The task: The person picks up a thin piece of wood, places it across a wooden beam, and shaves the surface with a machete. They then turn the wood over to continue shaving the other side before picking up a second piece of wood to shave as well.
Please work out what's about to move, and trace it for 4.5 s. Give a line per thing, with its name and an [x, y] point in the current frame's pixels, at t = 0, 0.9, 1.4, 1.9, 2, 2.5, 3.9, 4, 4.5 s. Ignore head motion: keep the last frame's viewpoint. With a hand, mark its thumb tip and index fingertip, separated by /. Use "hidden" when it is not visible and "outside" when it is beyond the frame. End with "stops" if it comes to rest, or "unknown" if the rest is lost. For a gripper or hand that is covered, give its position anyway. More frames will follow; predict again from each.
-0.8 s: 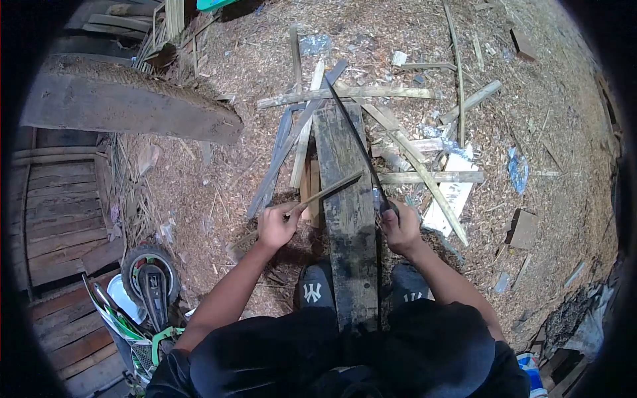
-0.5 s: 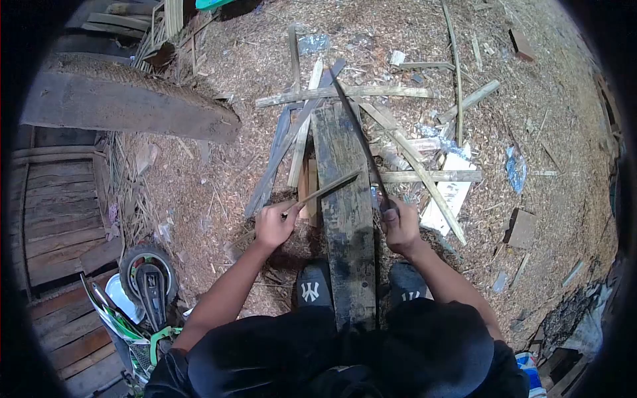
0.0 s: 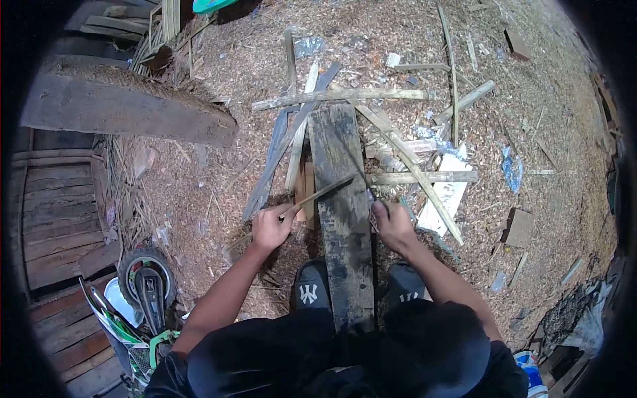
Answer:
thin wooden strip: [293, 209] [291, 211] [292, 209] [291, 211] [291, 210] [291, 209] [273, 201] [273, 202] [285, 200]
machete with black handle: [357, 168] [355, 171] [355, 166] [357, 143] [358, 174] [358, 170] [416, 157] [416, 158] [414, 163]
left hand: [291, 211]/[291, 206] [292, 210]/[292, 207] [293, 210]/[293, 207] [293, 211]/[293, 208] [292, 211]/[292, 207] [290, 212]/[292, 208] [281, 201]/[275, 195] [283, 202]/[276, 196] [294, 201]/[286, 193]
right hand: [373, 204]/[380, 216] [372, 204]/[377, 211] [374, 199]/[381, 213] [376, 205]/[379, 214] [374, 205]/[379, 214] [375, 204]/[381, 215] [425, 192]/[434, 183] [422, 189]/[427, 176] [370, 185]/[370, 179]

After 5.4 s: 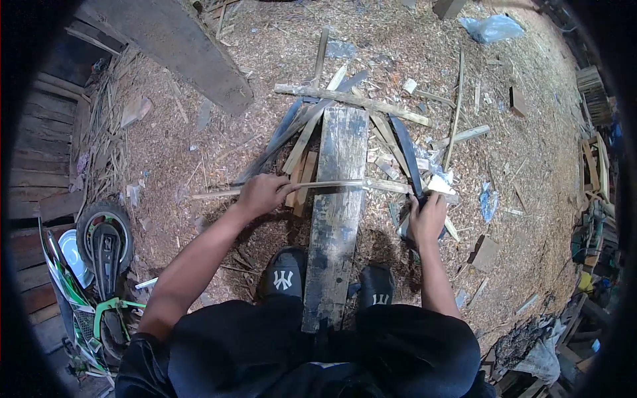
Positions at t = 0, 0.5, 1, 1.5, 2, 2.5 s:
thin wooden strip: [281, 187] [283, 183] [286, 183] [286, 184] [286, 174] [290, 173]
machete with black handle: [412, 167] [403, 170] [384, 161] [368, 171] [386, 168] [385, 176]
left hand: [298, 187]/[288, 187] [299, 182]/[285, 185] [297, 185]/[284, 184] [297, 187]/[286, 184] [292, 175]/[286, 172] [291, 179]/[289, 166]
right hand: [417, 197]/[430, 194] [404, 204]/[409, 191] [382, 207]/[389, 184] [373, 213]/[381, 192] [395, 209]/[396, 191] [444, 205]/[441, 186]

